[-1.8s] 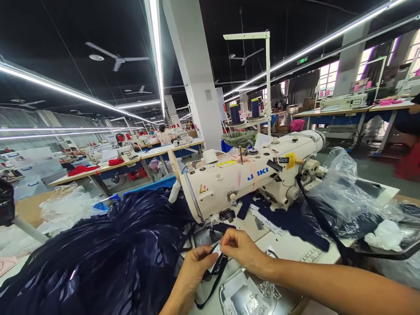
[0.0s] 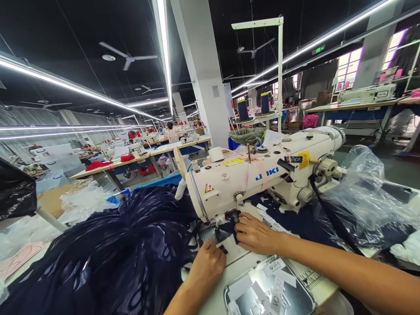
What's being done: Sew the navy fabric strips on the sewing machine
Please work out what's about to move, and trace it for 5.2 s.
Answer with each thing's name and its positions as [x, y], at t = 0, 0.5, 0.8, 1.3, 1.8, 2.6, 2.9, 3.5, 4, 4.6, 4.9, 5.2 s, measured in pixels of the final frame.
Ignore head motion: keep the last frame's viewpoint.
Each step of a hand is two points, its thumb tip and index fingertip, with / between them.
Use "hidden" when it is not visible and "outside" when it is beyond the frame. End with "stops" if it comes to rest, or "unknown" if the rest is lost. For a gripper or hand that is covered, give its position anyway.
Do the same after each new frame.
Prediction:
navy fabric strip with straps: [220, 248] [219, 249] [219, 250] [221, 250] [219, 252] [222, 241] [223, 240] [221, 235] [211, 242] [213, 238] stops
small navy fabric tab: [236, 235] [222, 236] [220, 236] [220, 237] [220, 238] [217, 233] [217, 232] [218, 231] [218, 238] stops
left hand: [220, 254]/[219, 264] [214, 256]/[218, 258] [215, 255]/[220, 254] [217, 255]/[219, 259] [215, 259]/[215, 268] [217, 255]/[228, 252] [216, 254]/[228, 250] [219, 245]/[226, 246] [198, 249]/[211, 243] [207, 245]/[214, 240] stops
right hand: [238, 242]/[241, 243] [226, 242]/[227, 247] [225, 241]/[225, 248] [225, 246]/[223, 252] [232, 255]/[226, 258] [235, 237]/[222, 237] [232, 235]/[221, 236] [229, 232]/[220, 232] [230, 244]/[223, 239] [228, 245]/[221, 241] stops

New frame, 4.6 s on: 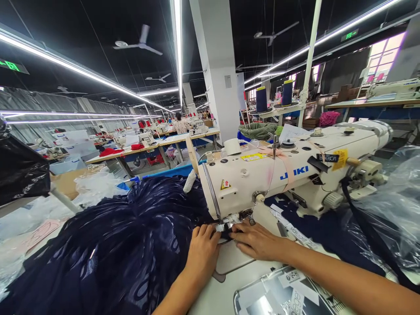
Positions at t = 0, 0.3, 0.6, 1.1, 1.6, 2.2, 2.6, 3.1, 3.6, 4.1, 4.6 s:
left hand: [216, 242]/[223, 237] [214, 243]/[221, 236] [214, 243]/[220, 237] [227, 237]/[228, 241] [223, 240]/[229, 241] [218, 244]/[228, 242] [219, 241]/[227, 239] [216, 235]/[219, 235] [212, 236]/[220, 227] [214, 235]/[222, 227] [215, 233]/[220, 230]
right hand: [238, 244]/[231, 239] [238, 244]/[231, 240] [239, 242]/[231, 240] [239, 239]/[233, 242] [242, 240]/[233, 242] [241, 241]/[233, 240] [238, 242]/[230, 238] [238, 238]/[230, 228] [251, 244]/[245, 239] [251, 243]/[245, 244] [249, 246]/[243, 244]

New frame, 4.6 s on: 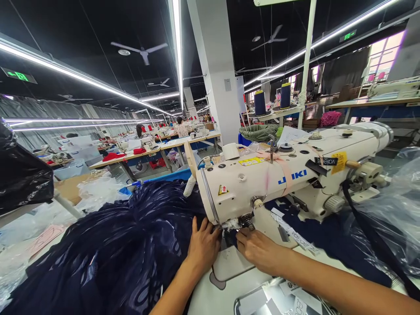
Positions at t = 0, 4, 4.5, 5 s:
navy fabric strip with straps: hidden [214, 264] [234, 257] [230, 266]
white printed care label: hidden [304, 235] [292, 228] [297, 234]
left hand: [215, 239]/[221, 235] [217, 249]/[222, 251] [234, 256]/[229, 262] [238, 260]/[228, 268]
right hand: [249, 252]/[243, 250] outside [296, 228]/[290, 228] [300, 231]/[294, 233]

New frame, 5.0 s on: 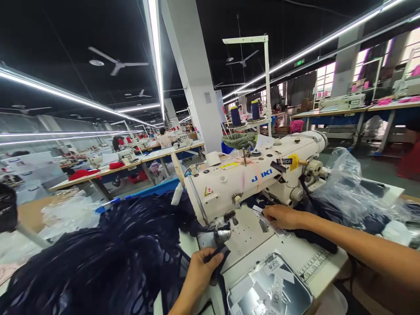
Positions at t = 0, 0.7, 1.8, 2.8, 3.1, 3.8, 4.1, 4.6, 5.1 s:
navy fabric strip with straps: [220, 261] [210, 258] [210, 235] [222, 252] [219, 254] [220, 253] [221, 252] [221, 251] [221, 247]
white printed care label: [273, 224] [212, 268] hidden hidden hidden hidden hidden hidden hidden
small navy fabric tab: hidden hidden [245, 201] [223, 240] [230, 243] [220, 241] [220, 240] [221, 241] [217, 239]
left hand: [226, 253]/[219, 265] [218, 255]/[217, 263] [208, 244]/[214, 242] [219, 255]/[220, 263] [217, 258]/[217, 267] [215, 256]/[218, 264] [218, 256]/[218, 267] [217, 257]/[218, 266] [218, 260]/[226, 263]
right hand: [276, 222]/[272, 224] [216, 254]/[220, 253] [248, 204]/[244, 203] [232, 242]/[227, 247] [231, 244]/[229, 240] [225, 244]/[227, 251] [226, 245]/[226, 252] [231, 255]/[226, 260] [234, 243]/[223, 245]

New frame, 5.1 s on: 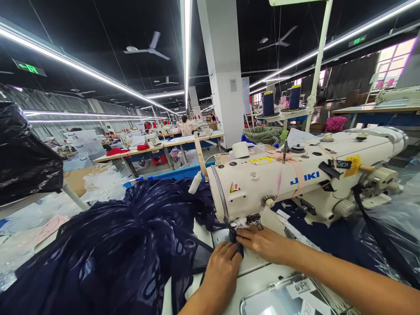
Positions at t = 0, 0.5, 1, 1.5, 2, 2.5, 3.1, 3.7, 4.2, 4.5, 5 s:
navy fabric strip with straps: [237, 245] [238, 243] [237, 240] [235, 237] [218, 236] [230, 236] stops
left hand: [233, 259]/[241, 265] [232, 257]/[243, 261] [233, 252]/[243, 256] [232, 248]/[242, 249] [203, 240]/[215, 230] [229, 243]/[234, 246] [224, 254]/[237, 246] [222, 250]/[235, 242] [224, 242]/[224, 238] [221, 239]/[226, 230] [220, 239]/[227, 230]
right hand: [251, 244]/[239, 243] [252, 241]/[236, 240] [251, 237]/[235, 236] [249, 235]/[235, 233] [243, 255]/[237, 243] [245, 243]/[235, 242] [246, 246]/[239, 244] [242, 250]/[236, 240] [241, 242]/[236, 228] [248, 254]/[247, 240] [257, 242]/[252, 245]

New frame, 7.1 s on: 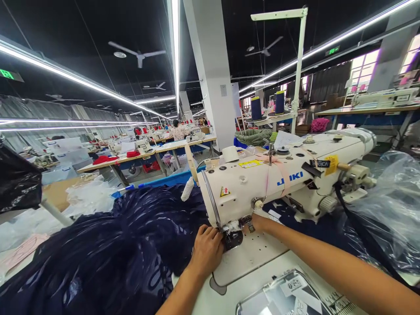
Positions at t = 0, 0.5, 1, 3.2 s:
navy fabric strip with straps: [224, 240] [224, 240] [221, 242] [200, 232]
left hand: [216, 240]/[223, 241] [217, 238]/[224, 239] [216, 241]/[219, 230] unknown

